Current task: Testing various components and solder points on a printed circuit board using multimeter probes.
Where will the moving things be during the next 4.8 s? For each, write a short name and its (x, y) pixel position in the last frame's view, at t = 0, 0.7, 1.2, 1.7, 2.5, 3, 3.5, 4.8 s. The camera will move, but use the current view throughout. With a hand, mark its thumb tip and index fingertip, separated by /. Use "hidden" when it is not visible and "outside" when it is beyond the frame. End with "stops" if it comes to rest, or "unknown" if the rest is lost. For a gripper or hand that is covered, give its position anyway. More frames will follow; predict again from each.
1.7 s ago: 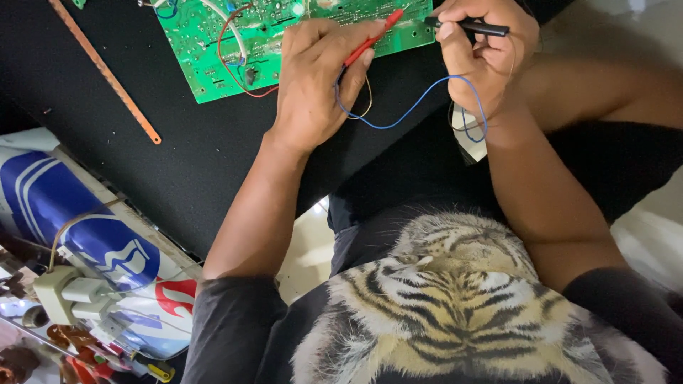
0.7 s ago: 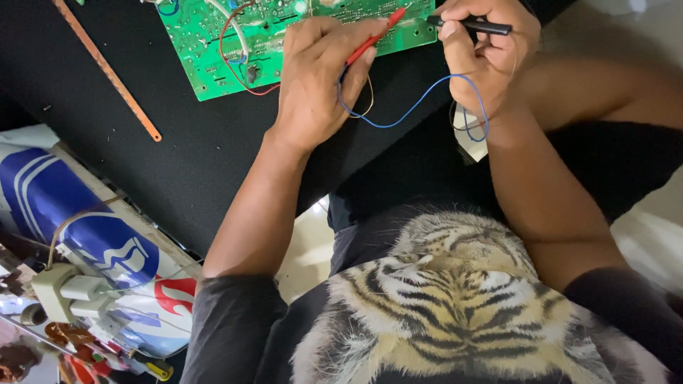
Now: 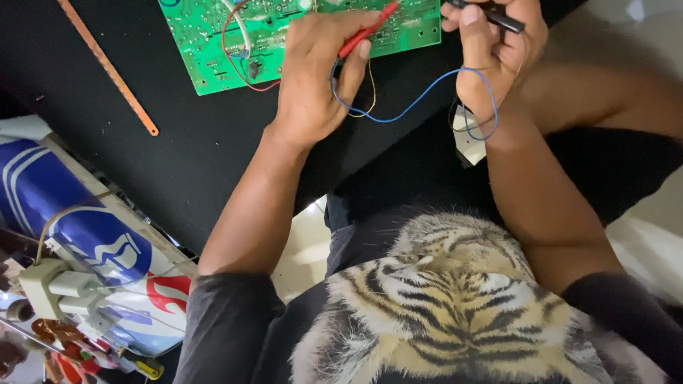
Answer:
black multimeter probe: (488, 15) (494, 20) (488, 7) (498, 2) outside (469, 3) stops
right hand: (472, 7)/outside (466, 7)/(468, 12) (463, 0)/outside outside outside (450, 7)/outside (452, 4)/outside (454, 3)/outside

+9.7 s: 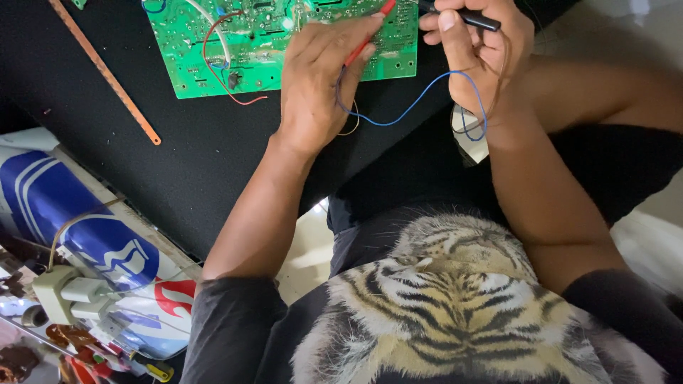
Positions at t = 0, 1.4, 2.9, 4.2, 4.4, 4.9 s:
black multimeter probe: (463, 15) (464, 15) (465, 9) (463, 12) (464, 11) (478, 8)
right hand: (444, 12)/outside (444, 13)/outside (446, 9)/outside (444, 12)/outside (445, 12)/outside (457, 3)/outside

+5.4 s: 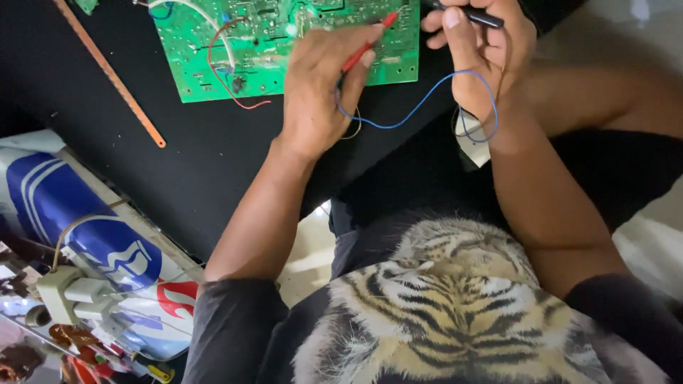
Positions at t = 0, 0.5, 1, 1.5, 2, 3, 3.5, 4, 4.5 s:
left hand: (372, 58)/(379, 32) (372, 58)/(379, 33) (369, 58)/(376, 31) (369, 53)/(375, 25) (367, 50)/(370, 21) (371, 56)/(375, 27) (373, 51)/(378, 22) (370, 52)/(375, 25) (367, 55)/(371, 28)

